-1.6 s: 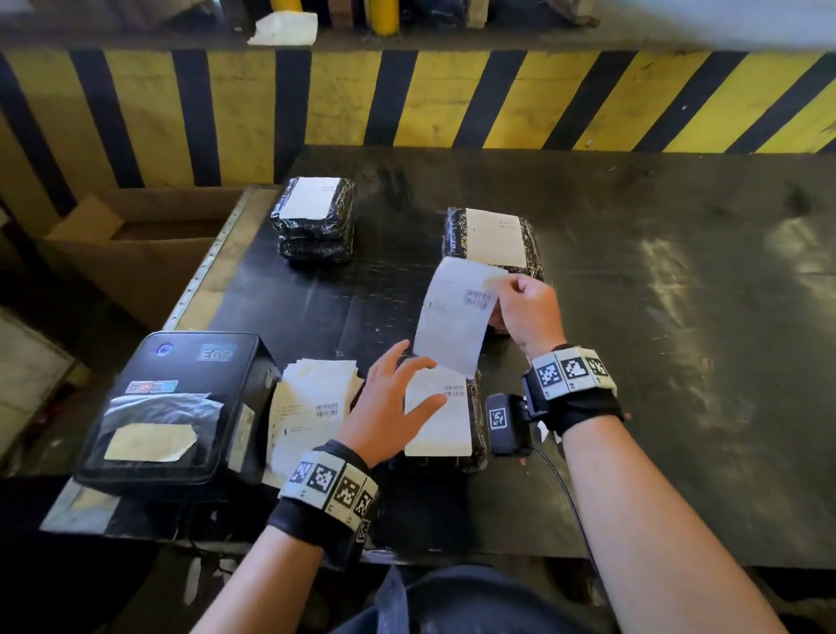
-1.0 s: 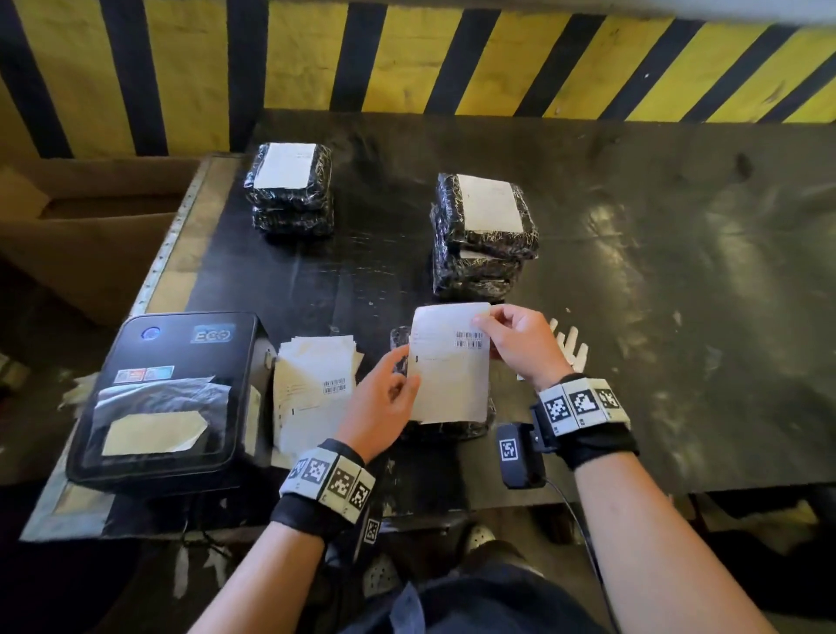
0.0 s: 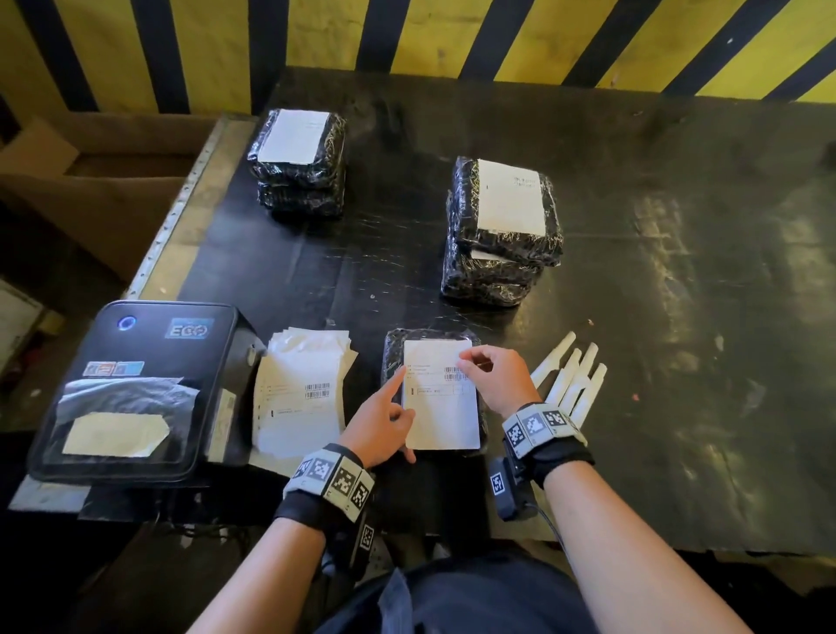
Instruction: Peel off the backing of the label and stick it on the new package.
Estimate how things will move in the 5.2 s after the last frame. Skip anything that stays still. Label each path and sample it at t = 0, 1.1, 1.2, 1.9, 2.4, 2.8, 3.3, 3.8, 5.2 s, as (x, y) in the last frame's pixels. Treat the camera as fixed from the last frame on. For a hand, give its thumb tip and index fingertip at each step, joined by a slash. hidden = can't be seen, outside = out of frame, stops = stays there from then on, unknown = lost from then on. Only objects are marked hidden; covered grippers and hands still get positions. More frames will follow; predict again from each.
white shipping label: (440, 393) (437, 389) (438, 388) (435, 389) (439, 388) (439, 390) (435, 390) (436, 389) (420, 385)
left hand: (420, 407)/(402, 359) (417, 401)/(399, 356) (418, 401)/(400, 356) (415, 400)/(411, 366) (421, 373)/(421, 344) (411, 362)/(410, 328) (414, 421)/(427, 380) (413, 428)/(424, 395) (365, 448)/(367, 419)
right hand: (461, 360)/(459, 354) (453, 357)/(455, 352) (451, 356)/(460, 347) (441, 372)/(434, 349) (464, 375)/(458, 350) (463, 375)/(456, 350) (461, 372)/(459, 347) (466, 416)/(463, 386) (453, 393)/(456, 410)

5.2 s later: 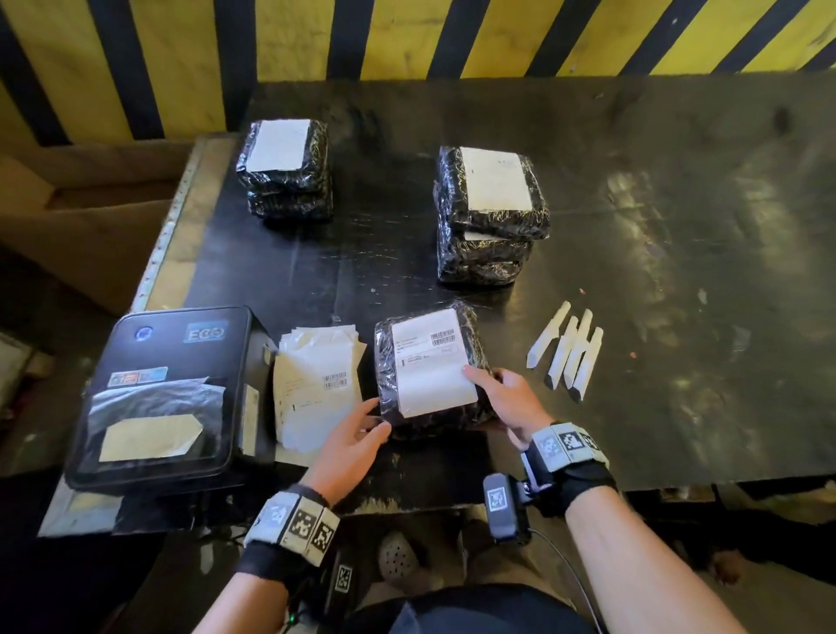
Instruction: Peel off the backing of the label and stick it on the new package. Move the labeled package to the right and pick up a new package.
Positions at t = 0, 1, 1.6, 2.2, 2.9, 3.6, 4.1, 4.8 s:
white shipping label: (432, 362) hidden hidden (391, 233) stops
black plastic-wrapped package: (432, 370) hidden hidden (391, 241) stops

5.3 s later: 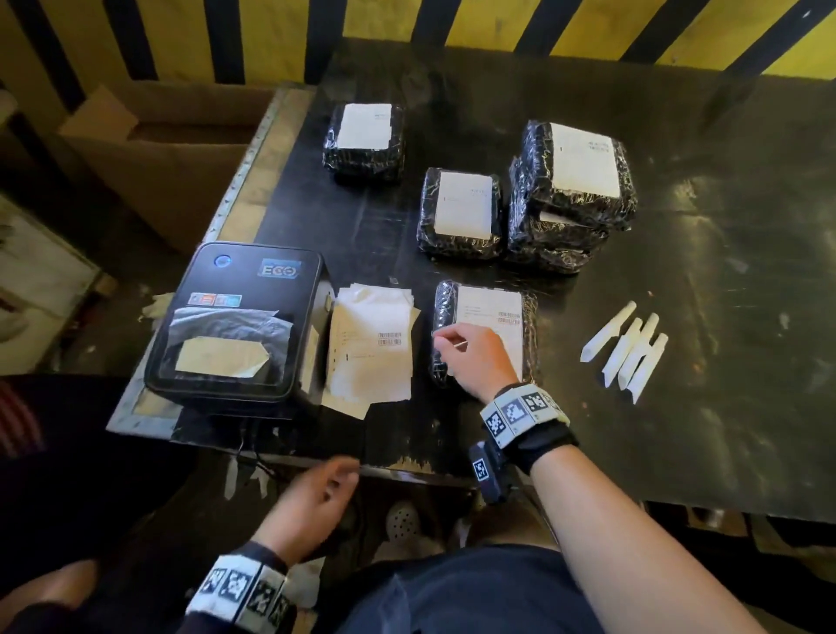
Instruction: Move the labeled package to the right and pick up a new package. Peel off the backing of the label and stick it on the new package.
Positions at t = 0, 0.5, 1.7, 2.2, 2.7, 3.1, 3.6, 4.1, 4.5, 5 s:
white shipping label: (371, 350) (372, 351) (407, 324) (416, 330) (461, 287) (454, 294) (458, 314) (461, 292) (509, 300) (535, 293)
left hand: (357, 476)/(365, 462) (378, 376)/(358, 342) (374, 353)/(363, 340) (369, 340)/(377, 353) (359, 360)/(362, 366) (365, 364)/(350, 334) (379, 333)/(368, 324) (440, 285)/(429, 257) (529, 309)/(530, 283) (541, 299)/(538, 281)
right hand: (439, 336)/(433, 335) (390, 353)/(403, 369) (432, 315)/(431, 321) (447, 314)/(446, 316) (492, 271)/(485, 275) (485, 267)/(479, 269) (489, 285)/(482, 290) (508, 294)/(497, 297) (540, 291)/(527, 304) (556, 290)/(539, 293)

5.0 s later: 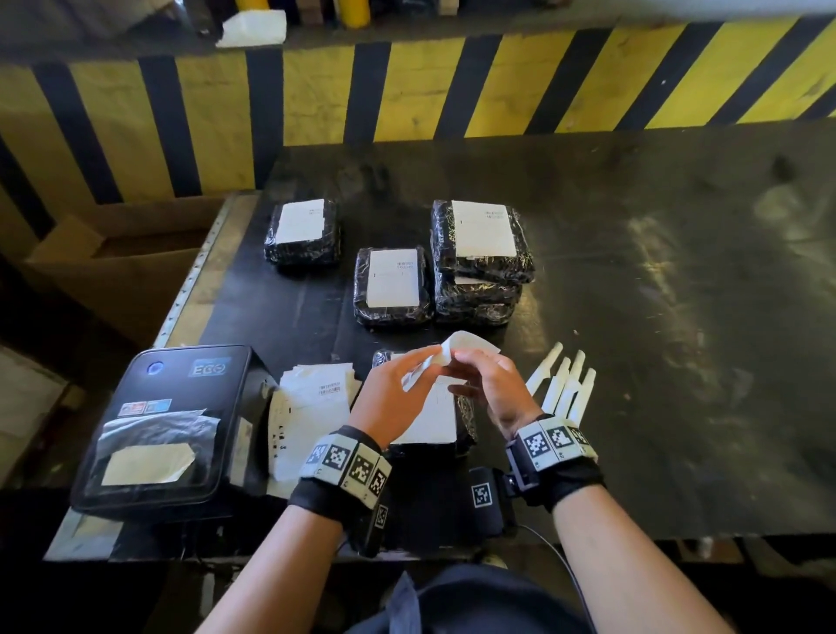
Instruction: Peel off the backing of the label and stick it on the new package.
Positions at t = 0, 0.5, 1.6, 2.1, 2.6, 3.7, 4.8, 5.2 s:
white shipping label: (448, 353) (450, 357) (456, 356) (441, 323) (421, 312) (425, 314) (418, 389) (420, 387)
white label backing paper: hidden hidden (476, 381) (541, 375) (590, 364) hidden (533, 363) (533, 363)
left hand: (439, 362)/(440, 345) (440, 366)/(441, 349) (408, 322)/(415, 333) (379, 295)/(388, 303) (371, 293)/(376, 297) (423, 351)/(424, 351) (388, 405)/(381, 370) (393, 400)/(384, 362)
right hand: (456, 350)/(440, 356) (449, 363)/(441, 366) (529, 378)/(517, 392) (595, 385)/(581, 399) (609, 360)/(596, 382) (454, 286)/(448, 301) (451, 354)/(446, 351) (447, 353)/(448, 331)

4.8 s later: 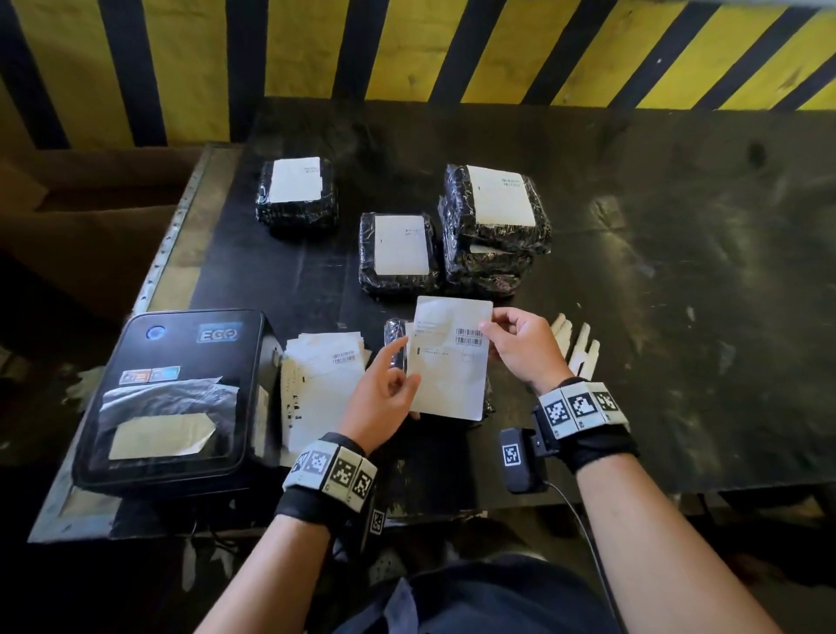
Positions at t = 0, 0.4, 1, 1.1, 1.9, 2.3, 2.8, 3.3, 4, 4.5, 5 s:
left hand: (419, 373)/(408, 338) (418, 368)/(406, 331) (417, 371)/(406, 337) (417, 371)/(406, 338) (418, 374)/(406, 341) (417, 376)/(410, 344) (417, 376)/(412, 346) (421, 377)/(415, 346) (436, 357)/(432, 330) (418, 343)/(412, 317) (428, 390)/(435, 357)
right hand: (482, 322)/(476, 318) (470, 322)/(469, 299) (462, 329)/(457, 327) (463, 331)/(457, 329) (460, 332)/(454, 333) (453, 334)/(458, 329) (451, 325)/(471, 309) (455, 327)/(450, 314) (460, 352)/(457, 329) stops

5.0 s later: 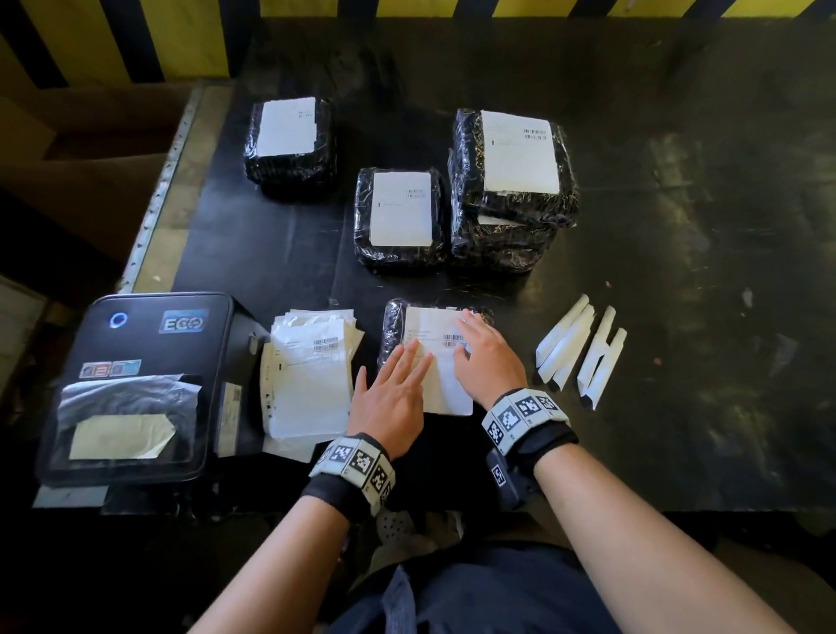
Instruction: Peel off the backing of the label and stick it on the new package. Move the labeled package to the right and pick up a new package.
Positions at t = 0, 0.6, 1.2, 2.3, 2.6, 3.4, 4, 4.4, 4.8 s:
black plastic-wrapped package: (435, 361) (435, 361) (435, 361) (435, 360) (438, 345) hidden hidden (401, 186) (401, 186)
white shipping label: (438, 361) (436, 362) (436, 362) (435, 354) (439, 337) hidden hidden (406, 183) (406, 183)
left hand: (417, 386)/(429, 349) (407, 391)/(421, 356) (430, 404)/(425, 365) (404, 409)/(400, 372) (377, 420)/(378, 375) unknown
right hand: (461, 344)/(459, 315) (460, 388)/(465, 356) (446, 409)/(453, 392) (460, 383)/(465, 393) (476, 369)/(468, 380) unknown

